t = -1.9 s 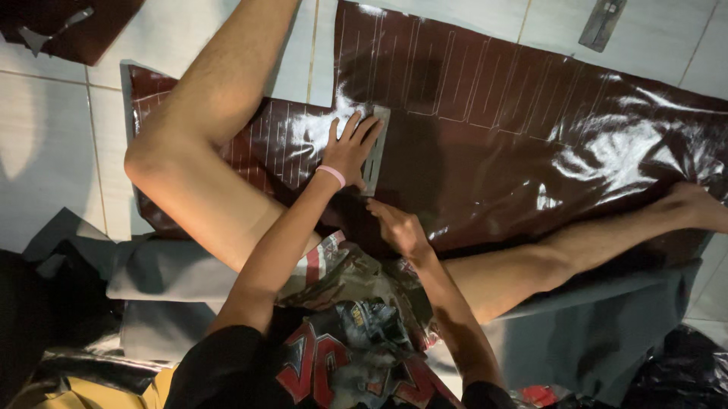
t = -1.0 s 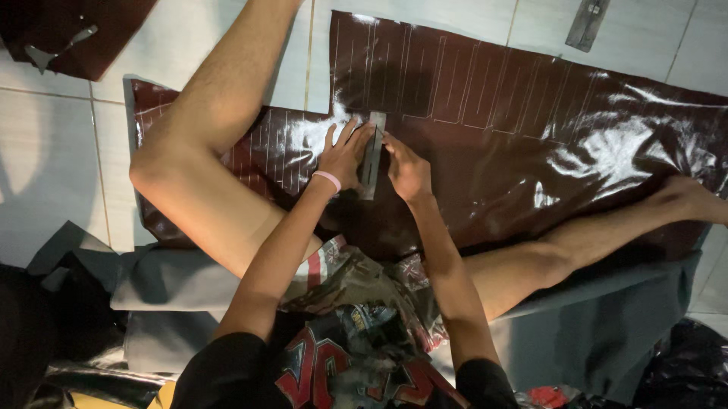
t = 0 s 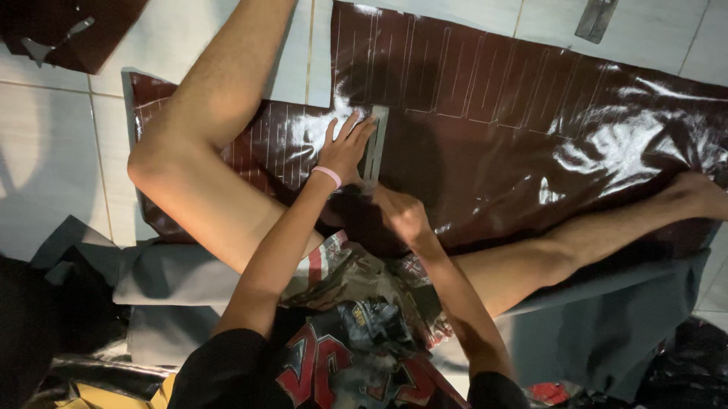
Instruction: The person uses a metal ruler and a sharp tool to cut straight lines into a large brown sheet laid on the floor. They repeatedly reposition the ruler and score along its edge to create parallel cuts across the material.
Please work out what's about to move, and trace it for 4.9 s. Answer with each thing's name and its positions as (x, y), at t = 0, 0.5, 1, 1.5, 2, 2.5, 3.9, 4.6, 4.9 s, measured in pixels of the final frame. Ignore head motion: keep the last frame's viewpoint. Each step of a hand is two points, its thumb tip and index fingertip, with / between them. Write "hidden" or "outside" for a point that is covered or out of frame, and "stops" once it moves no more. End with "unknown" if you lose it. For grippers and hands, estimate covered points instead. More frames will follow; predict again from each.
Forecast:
slotted metal ruler: (374, 151) (391, 155) stops
thin pointed scoring tool: (377, 187) (415, 177) (421, 187) (443, 192) (443, 193) (444, 192) (405, 145) (403, 196) (403, 133)
left hand: (362, 192)/(371, 125) (378, 197)/(400, 138) (377, 195)/(399, 136) (375, 188)/(386, 131) (376, 188)/(387, 132) (376, 186)/(387, 131) (376, 197)/(396, 133) (376, 196)/(395, 130) (378, 197)/(387, 124)
right hand: (385, 197)/(376, 188) (433, 183)/(425, 178) (433, 184)/(427, 185) (388, 204)/(399, 167) (388, 201)/(397, 167) (388, 200)/(397, 166) (413, 164)/(408, 147) (419, 208)/(410, 199) (413, 145)/(408, 132)

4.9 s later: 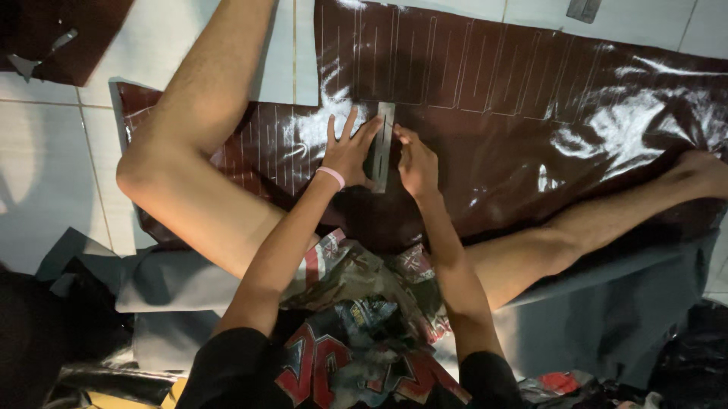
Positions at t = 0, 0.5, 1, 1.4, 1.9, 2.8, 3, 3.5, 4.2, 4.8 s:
slotted metal ruler: (382, 148) (383, 147) (383, 148) (382, 148) (398, 148) stops
thin pointed scoring tool: (394, 127) (390, 142) (388, 167) (396, 172) (417, 179) (420, 178) (421, 178) (418, 171) (417, 116) (402, 202)
left hand: (373, 193)/(378, 118) (373, 192)/(378, 118) (372, 191)/(377, 119) (370, 196)/(384, 127) (388, 193)/(404, 136) (387, 193)/(404, 138) (386, 194)/(405, 138) (385, 193)/(405, 138) (385, 192)/(402, 132) (385, 193)/(401, 134)
right hand: (404, 139)/(398, 126) (403, 153)/(392, 140) (401, 175)/(394, 165) (409, 184)/(400, 175) (431, 182)/(424, 177) (434, 181)/(428, 177) (434, 182)/(428, 177) (434, 175)/(427, 170) (427, 126)/(424, 115) (415, 209)/(405, 198)

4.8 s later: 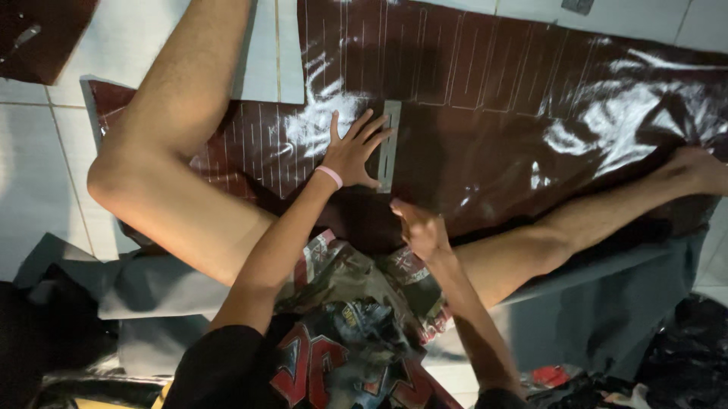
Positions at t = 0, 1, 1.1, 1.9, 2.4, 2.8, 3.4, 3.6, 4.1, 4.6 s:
slotted metal ruler: (388, 147) (387, 147) (388, 147) (389, 147) (388, 147) (405, 149) stops
thin pointed scoring tool: (392, 202) (397, 125) (396, 127) (395, 164) (399, 177) (423, 174) (430, 174) (431, 174) (429, 174) (432, 118)
left hand: (375, 192)/(391, 131) (376, 192)/(383, 120) (377, 190)/(383, 120) (375, 190)/(381, 122) (376, 193)/(384, 125) (398, 191)/(412, 133) stops
right hand: (407, 209)/(396, 198) (410, 141)/(402, 127) (410, 147)/(400, 133) (406, 177)/(400, 163) (412, 190)/(403, 181) (438, 182)/(433, 175) (446, 180)/(441, 174) (446, 179)/(441, 173) (444, 178)/(440, 174) (440, 128)/(439, 118)

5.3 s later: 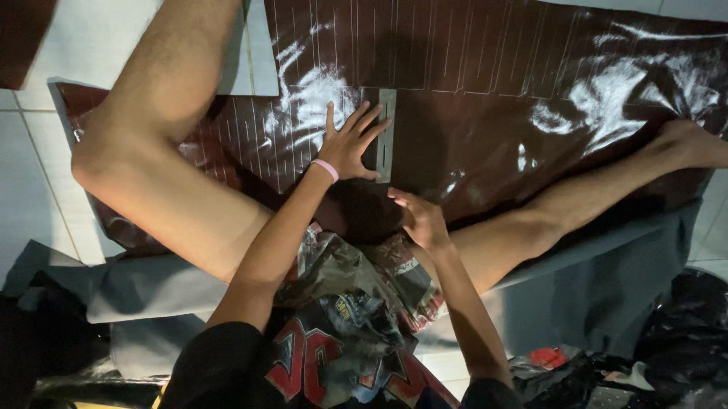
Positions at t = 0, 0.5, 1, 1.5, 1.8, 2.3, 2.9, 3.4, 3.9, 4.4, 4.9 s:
thin pointed scoring tool: (389, 191) (401, 170) (390, 131) (391, 157) (404, 161) (419, 166) (420, 167) (420, 166) (426, 104) (410, 191) (416, 179)
left hand: (378, 182)/(390, 121) (382, 185)/(388, 114) (379, 179)/(382, 104) (380, 182)/(380, 108) (381, 182)/(388, 114) (393, 184)/(406, 123) stops
right hand: (408, 207)/(393, 193) (417, 180)/(406, 173) (402, 143)/(393, 131) (406, 174)/(395, 162) (416, 173)/(410, 165) (434, 173)/(430, 167) (436, 173)/(431, 168) (435, 171)/(431, 166) (432, 113)/(429, 104) (424, 209)/(414, 194) (434, 192)/(421, 180)

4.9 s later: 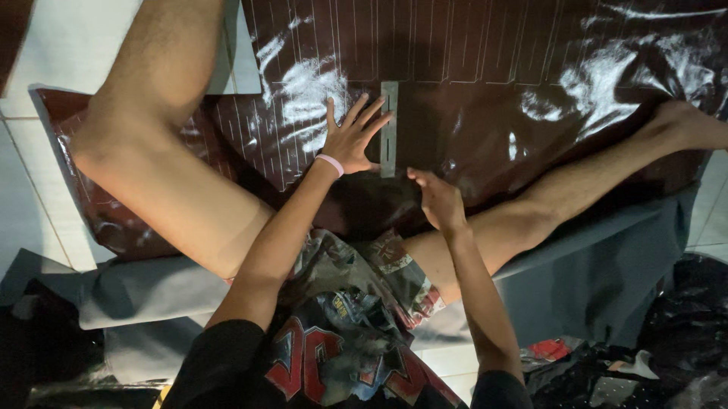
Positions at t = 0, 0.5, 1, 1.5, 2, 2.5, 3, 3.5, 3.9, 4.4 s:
slotted metal ruler: (388, 130) (389, 129) (389, 130) (388, 128) (426, 150) (424, 142) (417, 138) (409, 132) stops
thin pointed scoring tool: (406, 172) (395, 118) (396, 144) (436, 141) (463, 153) (471, 173) (473, 170) (468, 163) stops
left hand: (383, 176)/(394, 111) (382, 175)/(381, 99) (378, 173)/(382, 102) (392, 191)/(392, 146) (417, 203)/(422, 170) (396, 160)/(387, 136) (372, 127)/(373, 114) (403, 162)/(399, 105) stops
right hand: (425, 184)/(411, 172) (408, 132)/(398, 119) (409, 155)/(400, 145) (453, 149)/(445, 143) (470, 153)/(466, 154) (411, 186)/(437, 143) (412, 185)/(426, 139) (408, 182)/(417, 140) stops

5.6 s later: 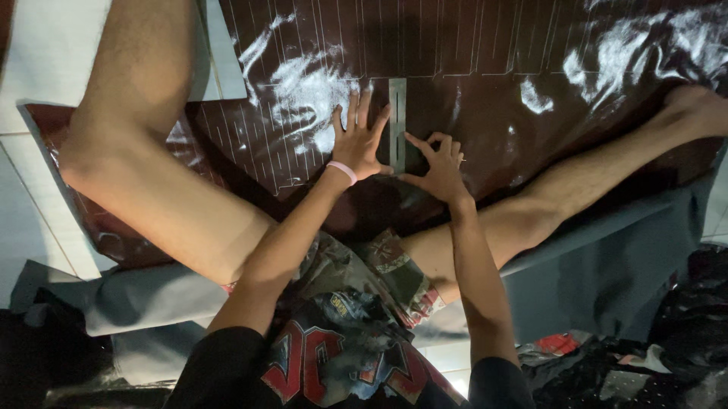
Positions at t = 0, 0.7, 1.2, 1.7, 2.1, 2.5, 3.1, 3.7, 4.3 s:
slotted metal ruler: (397, 127) (397, 127) (394, 126) (395, 128) (395, 127) (395, 126) (395, 127) (406, 129) (415, 127)
thin pointed scoring tool: (462, 160) (430, 84) (412, 88) (405, 180) (400, 184) (414, 117) (404, 141) (435, 145) (439, 146)
left hand: (394, 176)/(391, 103) (383, 166)/(397, 102) (382, 170)/(395, 106) (390, 175)/(397, 102) (392, 175)/(397, 101) (381, 166)/(391, 98) (380, 168)/(389, 101) (394, 174)/(413, 114) (414, 177)/(419, 111)
right hand: (402, 178)/(407, 137) (437, 97)/(431, 81) (429, 105)/(422, 86) (424, 192)/(411, 174) (422, 203)/(407, 186) (428, 133)/(419, 119) (420, 148)/(412, 140) (452, 152)/(447, 148) (459, 155)/(453, 149)

